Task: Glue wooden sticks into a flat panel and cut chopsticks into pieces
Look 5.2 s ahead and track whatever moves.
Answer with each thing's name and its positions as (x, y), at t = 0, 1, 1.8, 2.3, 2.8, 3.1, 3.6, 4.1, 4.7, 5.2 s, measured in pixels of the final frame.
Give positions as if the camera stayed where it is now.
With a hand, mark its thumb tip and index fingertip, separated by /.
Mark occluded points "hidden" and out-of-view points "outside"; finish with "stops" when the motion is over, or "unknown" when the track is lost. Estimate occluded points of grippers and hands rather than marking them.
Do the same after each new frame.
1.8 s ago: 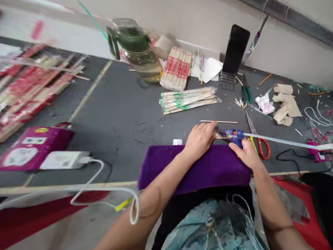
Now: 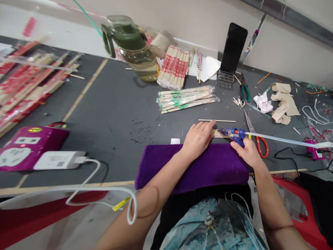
blue hot glue gun: (236, 134) (224, 132) (223, 132) (223, 132) (222, 132) (222, 132) (221, 131) (221, 132) (222, 132) (224, 131)
left hand: (213, 134)/(216, 122) (199, 135)/(198, 131) stops
right hand: (231, 141)/(231, 141) (218, 141)/(217, 135) (217, 141)/(217, 137) (217, 141)/(218, 137) (216, 140)/(215, 135) (216, 140)/(214, 134) (215, 140)/(213, 134) (215, 140)/(213, 134) (216, 140)/(215, 133) (218, 140)/(216, 133)

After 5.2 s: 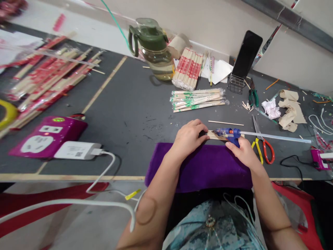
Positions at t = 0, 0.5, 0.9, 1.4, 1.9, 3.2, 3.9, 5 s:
blue hot glue gun: (232, 133) (235, 134) (236, 134) (239, 136) (242, 136) (250, 137) (266, 138) (258, 136)
right hand: (226, 142)/(224, 135) (229, 142)/(228, 139) (230, 142)/(229, 139) (233, 144)/(231, 138) (236, 144)/(234, 138) (243, 144)/(241, 146) (262, 142)/(255, 138) (251, 141)/(251, 143)

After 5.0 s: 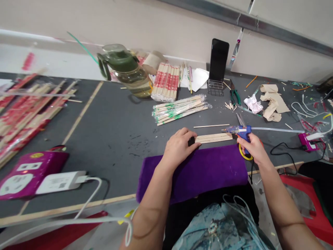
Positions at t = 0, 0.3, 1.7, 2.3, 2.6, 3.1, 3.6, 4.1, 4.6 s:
blue hot glue gun: (242, 131) (260, 129) (263, 117) stops
left hand: (199, 142)/(196, 139) (199, 142)/(197, 139) (198, 142)/(197, 136) (200, 142)/(199, 138) (199, 142)/(198, 139) (197, 139)/(195, 128) (181, 128)/(183, 130) (182, 133)/(187, 124) (195, 135)/(193, 124)
right hand: (237, 138)/(239, 139) (256, 134)/(255, 134) (255, 126)/(258, 120) (218, 141)/(216, 135) (217, 140)/(216, 136) (230, 134)/(228, 127) (236, 139)/(232, 139) (236, 139)/(235, 128) (232, 140)/(233, 130)

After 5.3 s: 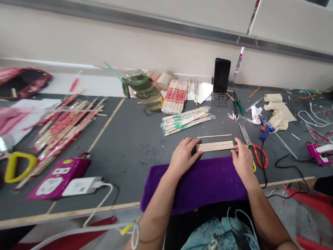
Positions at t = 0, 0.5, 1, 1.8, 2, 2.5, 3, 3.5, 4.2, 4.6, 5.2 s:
flat panel of wooden sticks: (215, 146) (214, 145) (214, 145) (216, 139) (211, 139) (219, 136) (216, 145) stops
left hand: (201, 150)/(201, 141) (202, 152)/(201, 147) (200, 152)/(201, 143) (200, 147)/(198, 142) (202, 149)/(200, 140) (193, 141)/(194, 139) (191, 142)/(192, 147) (181, 135)/(193, 133) (194, 155)/(203, 137) (173, 134)/(177, 144) (198, 135)/(199, 133)
right hand: (235, 150)/(234, 139) (234, 144)/(232, 135) (234, 142)/(233, 135) (234, 130)/(234, 122) (225, 127)/(216, 122) (237, 128)/(237, 123) (240, 140)/(236, 138) (221, 143)/(217, 142) (193, 151)/(194, 156) (260, 149)/(260, 154) (287, 169)/(286, 158)

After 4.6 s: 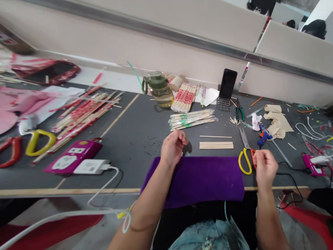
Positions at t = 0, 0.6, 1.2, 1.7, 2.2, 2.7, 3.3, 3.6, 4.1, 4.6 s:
left hand: (181, 130)/(182, 140) (201, 134)/(202, 133) (204, 137)/(208, 139) (200, 139)/(204, 142) (197, 140)/(204, 140) (196, 140)/(203, 139) (198, 140)/(203, 139) (198, 140)/(203, 139) (199, 141)/(203, 138) (198, 137)/(201, 136)
right hand: (257, 151)/(256, 157) (281, 173)/(281, 164) (235, 138)/(230, 136) (235, 140)/(229, 140) (234, 141)/(229, 142) (234, 141)/(229, 142) (235, 141)/(229, 143) (235, 140)/(230, 140) (260, 139)/(257, 137) (247, 158)/(246, 153)

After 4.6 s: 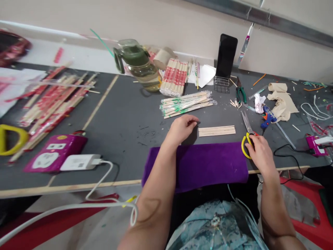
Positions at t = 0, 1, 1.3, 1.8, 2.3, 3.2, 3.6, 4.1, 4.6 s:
single wooden chopstick: (217, 127) (200, 128) (200, 128) (204, 124) (226, 115) (233, 137) (244, 142) (238, 144) (234, 146)
scissors with yellow and red handles: (249, 135) (248, 134) (251, 132) (275, 128) (262, 143) (253, 151) (259, 159) (255, 159) (255, 159)
left hand: (195, 123)/(199, 122) (227, 123)/(227, 124) (228, 124)/(227, 127) (229, 124)/(227, 127) (235, 115)/(235, 115) (247, 143)/(241, 141) (254, 146)/(251, 145) (250, 146)/(248, 148) (248, 145)/(248, 149)
right hand: (249, 143)/(248, 137) (247, 142)/(249, 136) (250, 140)/(254, 131) (266, 137)/(264, 129) (254, 152)/(261, 135) (248, 159)/(249, 139) (254, 164)/(251, 146) (249, 166)/(246, 148) (249, 167)/(245, 149)

